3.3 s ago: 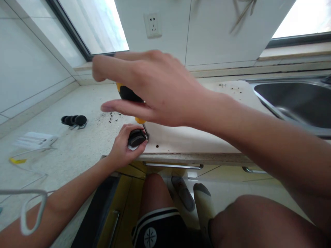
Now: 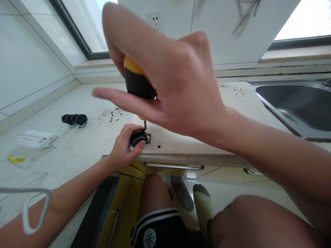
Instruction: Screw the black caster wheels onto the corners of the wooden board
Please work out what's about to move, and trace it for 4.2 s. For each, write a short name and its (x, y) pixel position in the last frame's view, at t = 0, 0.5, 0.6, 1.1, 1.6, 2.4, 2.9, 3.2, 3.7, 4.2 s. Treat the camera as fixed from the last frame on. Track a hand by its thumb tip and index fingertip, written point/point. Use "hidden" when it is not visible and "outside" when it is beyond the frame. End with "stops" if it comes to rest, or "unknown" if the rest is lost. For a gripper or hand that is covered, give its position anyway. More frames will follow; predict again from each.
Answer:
yellow and black screwdriver: hidden (179, 99) (181, 96) (175, 104) (172, 103) (172, 101) (170, 102) (173, 99) (184, 101) (164, 111)
small dark screw: hidden hidden hidden hidden (129, 113) (135, 117) (132, 115) (132, 112) (148, 136) (140, 141)
left hand: (144, 140)/(144, 131) (136, 137)/(142, 126) (123, 122)/(132, 116) (118, 121)/(119, 123) (132, 116)/(128, 113) (138, 120)/(133, 117) (135, 117)/(130, 114) (135, 118)/(129, 109) (145, 144)/(146, 129) (144, 144)/(146, 130)

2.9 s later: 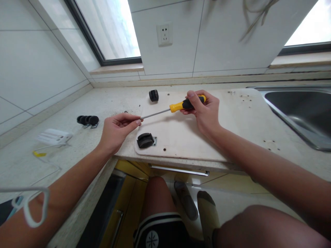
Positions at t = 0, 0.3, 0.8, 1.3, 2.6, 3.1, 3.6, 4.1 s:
yellow and black screwdriver: (177, 107) (180, 105) (190, 107) (172, 117) (148, 112) (147, 106) (143, 114) (144, 109)
small dark screw: (141, 118) (141, 116) (155, 139) (149, 143) hidden hidden hidden hidden
left hand: (143, 121)/(139, 118) (143, 122)/(138, 113) (151, 146)/(153, 132) (151, 146)/(153, 133) stops
right hand: (188, 89)/(188, 98) (194, 84)/(192, 97) (205, 72)/(206, 87) (165, 91)/(177, 97) (120, 107)/(137, 108) (127, 103)/(132, 97) (132, 115)/(121, 107) (129, 120)/(121, 110)

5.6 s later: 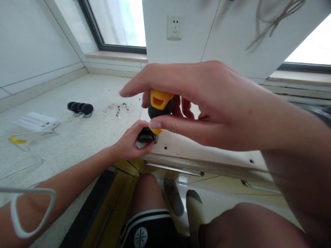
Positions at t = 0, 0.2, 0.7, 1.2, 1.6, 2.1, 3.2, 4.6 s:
yellow and black screwdriver: (158, 114) (157, 117) (156, 113) (154, 121) (141, 129) (146, 129) (155, 123) (173, 94)
left hand: (150, 143)/(153, 130) (151, 143)/(154, 131) (151, 144)/(154, 131) (151, 142)/(155, 130) (152, 143)/(156, 129) (151, 143)/(155, 129) (151, 143)/(155, 129) (129, 111)/(128, 111)
right hand: (139, 128)/(134, 112) (136, 122)/(138, 102) (143, 122)/(130, 102) (134, 111)/(150, 101) (127, 131)/(140, 105) (136, 137)/(134, 117) (133, 134)/(141, 116) (199, 59)/(188, 85)

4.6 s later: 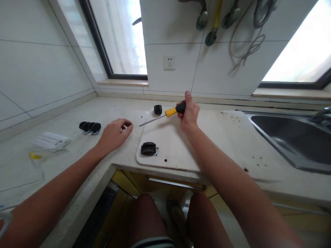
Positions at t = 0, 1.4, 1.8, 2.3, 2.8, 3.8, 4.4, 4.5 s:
yellow and black screwdriver: (170, 112) (168, 113) (168, 112) (166, 112) (168, 112) (170, 112) (183, 115) (183, 116)
small dark screw: hidden (138, 124) (138, 122) (137, 123) (140, 125) (140, 123) (162, 148) (158, 152)
left hand: (133, 128)/(132, 128) (141, 127)/(138, 124) (139, 125)/(136, 122) (140, 124)/(137, 123) (142, 127)/(141, 122) (146, 127)/(143, 120) (148, 153)/(153, 135) (148, 155)/(154, 136)
right hand: (187, 88)/(181, 105) (182, 91)/(177, 107) (181, 91)/(177, 106) (178, 91)/(175, 104) (181, 90)/(178, 105) (181, 93)/(180, 104) (194, 86)/(187, 100) (196, 84)/(188, 99)

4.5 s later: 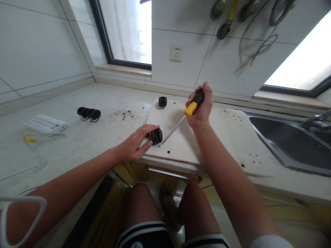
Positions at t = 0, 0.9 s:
yellow and black screwdriver: (190, 110) (142, 120)
left hand: (152, 145)/(160, 127) (159, 156)/(163, 133)
right hand: (210, 77)/(197, 92) (109, 114)/(124, 116)

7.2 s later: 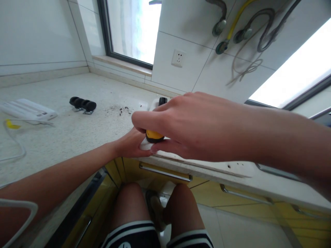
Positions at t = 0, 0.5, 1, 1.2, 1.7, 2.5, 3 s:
yellow and black screwdriver: (154, 137) (159, 125) (154, 129) (151, 134) (153, 132) stops
right hand: (147, 140)/(149, 126) (150, 132)/(153, 119) (147, 131)/(151, 122) (145, 138)/(143, 134) (143, 136)/(145, 124) (150, 131)/(149, 127) (149, 135)/(152, 128)

